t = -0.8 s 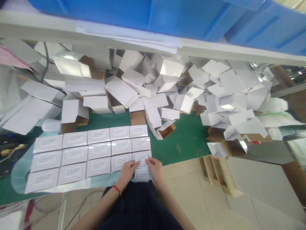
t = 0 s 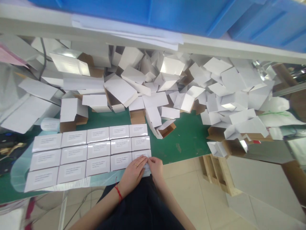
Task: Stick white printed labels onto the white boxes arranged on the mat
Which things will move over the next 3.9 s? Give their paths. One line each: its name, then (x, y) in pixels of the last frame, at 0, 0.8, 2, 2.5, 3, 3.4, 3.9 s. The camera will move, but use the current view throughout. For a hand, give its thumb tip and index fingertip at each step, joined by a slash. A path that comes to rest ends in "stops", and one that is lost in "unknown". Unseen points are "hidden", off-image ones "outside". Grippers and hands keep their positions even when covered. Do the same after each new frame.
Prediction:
light blue backing strip with white labels: (146, 171) (146, 171) (137, 181) (60, 197) outside outside hidden
left hand: (143, 168)/(148, 160) (141, 166)/(147, 158) (132, 174)/(136, 166) (64, 225)/(77, 211) outside unknown
right hand: (147, 158)/(146, 162) (147, 158)/(146, 162) (138, 187)/(136, 181) (49, 180)/(61, 168) outside/(6, 189) outside unknown

